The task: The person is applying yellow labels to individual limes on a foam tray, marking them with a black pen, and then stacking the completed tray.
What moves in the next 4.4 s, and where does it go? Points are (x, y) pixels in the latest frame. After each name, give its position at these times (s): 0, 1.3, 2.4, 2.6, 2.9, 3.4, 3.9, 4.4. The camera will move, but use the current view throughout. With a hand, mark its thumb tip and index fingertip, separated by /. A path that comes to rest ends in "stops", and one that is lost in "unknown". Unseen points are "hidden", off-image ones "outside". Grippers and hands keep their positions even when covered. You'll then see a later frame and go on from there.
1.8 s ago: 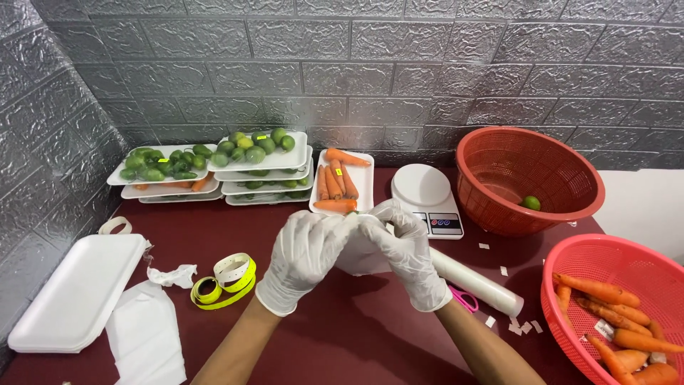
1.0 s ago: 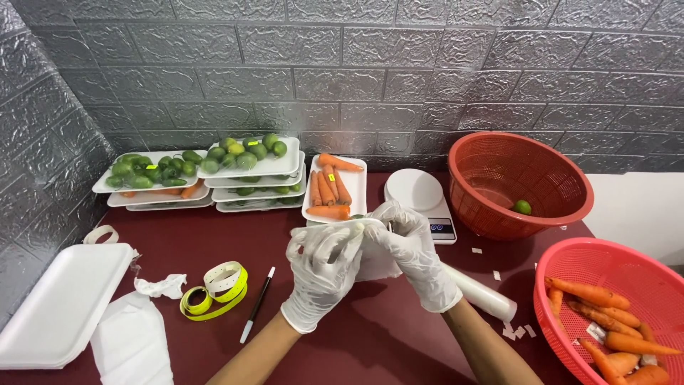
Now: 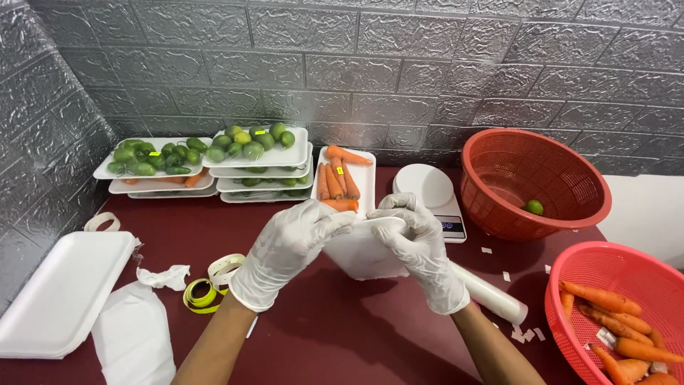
white foam tray of limes wrapped in film: (366, 248) (383, 254) (386, 255) stops
left hand: (341, 221)/(348, 213) (363, 243)/(364, 230) (370, 224)/(367, 218) (372, 221)/(370, 224) (371, 239)/(373, 232) (360, 249)/(375, 239) (365, 227)/(367, 216) (371, 237)/(370, 228)
right hand: (373, 229)/(373, 218) (374, 234)/(380, 226) (379, 236)/(384, 234) (380, 233)/(388, 233) (383, 232)/(389, 231) (383, 237)/(386, 233) (388, 241)/(391, 241) (385, 239)/(389, 239)

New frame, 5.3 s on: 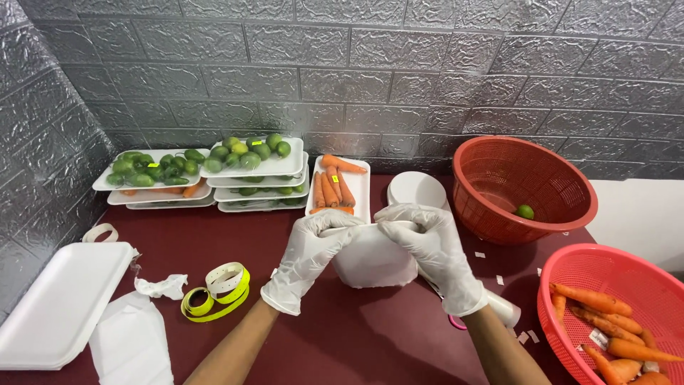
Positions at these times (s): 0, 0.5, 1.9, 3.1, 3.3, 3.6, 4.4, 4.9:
white foam tray of limes wrapped in film: (374, 256) (366, 250) (341, 249) (325, 255) stops
left hand: (360, 232)/(359, 225) (351, 227)/(350, 218) (323, 258)/(337, 216) (295, 272)/(306, 241) (296, 272)/(308, 241) (287, 268)/(302, 242) (312, 251)/(322, 235) (312, 258)/(321, 234)
right hand: (379, 228)/(382, 223) (378, 222)/(371, 215) (390, 206)/(379, 202) (369, 249)/(365, 226) (371, 245)/(365, 230) (372, 243)/(368, 232) (371, 257)/(363, 241) (372, 276)/(366, 255)

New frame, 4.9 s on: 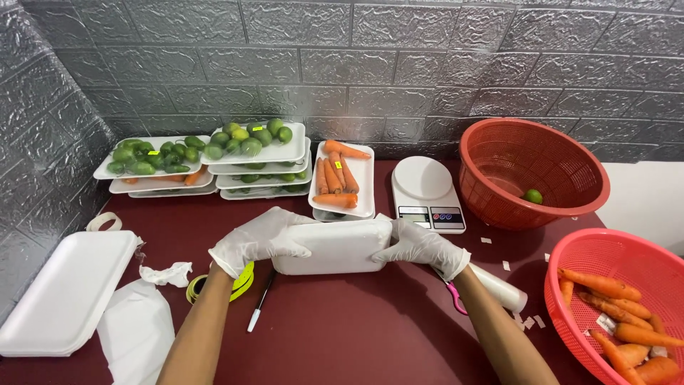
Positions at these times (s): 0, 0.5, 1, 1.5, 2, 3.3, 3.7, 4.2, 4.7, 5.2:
white foam tray of limes wrapped in film: (331, 246) (338, 214) (339, 199) (377, 211) (370, 217) (354, 292) stops
roll strip of yellow labels: (230, 282) (230, 282) (230, 282) (230, 282) (230, 282) (230, 282) (230, 282) (214, 284) (251, 251) (274, 268)
left hand: (316, 246)/(324, 223) (309, 234)/(312, 202) (310, 228)/(307, 194) (349, 220)/(366, 217) (305, 184)/(301, 155) (301, 252)/(313, 251) (290, 241)/(288, 229) (258, 264)/(246, 245) (270, 253)/(275, 217) (308, 268)/(319, 249)
right hand: (377, 264)/(370, 243) (385, 243)/(372, 195) (385, 208)/(386, 172) (421, 177)/(387, 187) (423, 183)/(398, 173) (351, 253)/(352, 247) (331, 286)/(325, 250) (331, 285)/(325, 251) (332, 276)/(328, 235) (318, 274)/(322, 260)

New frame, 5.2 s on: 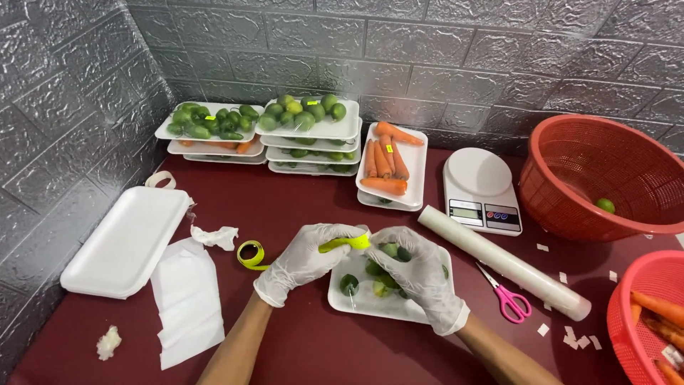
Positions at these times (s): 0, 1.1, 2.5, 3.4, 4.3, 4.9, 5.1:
roll strip of yellow labels: (340, 243) (354, 241) (357, 244) (294, 212) (298, 214) (281, 206) (269, 225)
small yellow label sticker: hidden hidden (383, 250) (400, 263) (398, 264) stops
left hand: (353, 248)/(366, 231) (367, 248)/(374, 244) (369, 254)/(371, 257) (296, 199)/(300, 193) (302, 202)/(306, 194) (280, 208)/(272, 194) (306, 225)/(291, 236)
right hand: (363, 256)/(369, 242) (372, 249)/(373, 240) (387, 262)/(386, 247) (405, 277)/(402, 263) (408, 265)/(396, 260) (411, 272)/(405, 260) (413, 271)/(408, 259)

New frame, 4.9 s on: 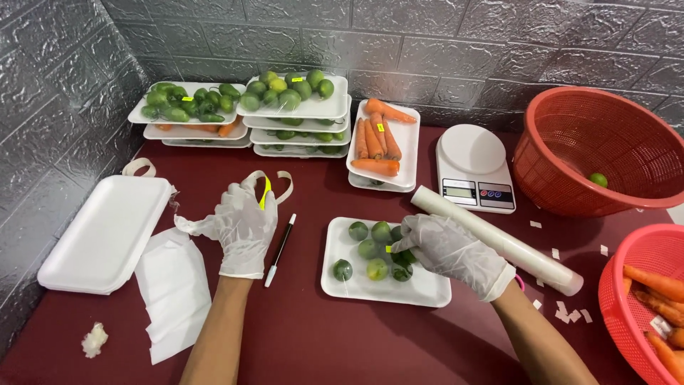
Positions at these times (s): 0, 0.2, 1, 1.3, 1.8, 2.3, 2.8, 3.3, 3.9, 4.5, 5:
white foam tray of limes wrapped in film: (386, 262) (386, 262) (386, 262) (386, 262) (386, 262) (386, 262) (386, 271) stops
roll strip of yellow labels: (266, 194) (253, 215) stops
black pen with white cap: (280, 250) (278, 253) (375, 240) (393, 263) (426, 226) (465, 286) (447, 280) (459, 266) (444, 269) stops
left hand: (268, 195)/(258, 180) (296, 211)/(280, 223) (351, 240)/(355, 225) (377, 262)/(382, 258) (338, 220)/(337, 203) (342, 215)/(339, 225) (343, 222)/(335, 238) (349, 230)/(341, 240) (352, 233)/(340, 240) stops
right hand: (405, 256)/(398, 244) (407, 255)/(401, 243) (383, 254)/(375, 199) (370, 262)/(359, 211) (431, 201)/(398, 187) (430, 239)/(422, 230) (414, 251)/(417, 238) (414, 254)/(412, 244) (399, 260)/(399, 245) (400, 259)/(400, 249) (406, 256)/(404, 244)

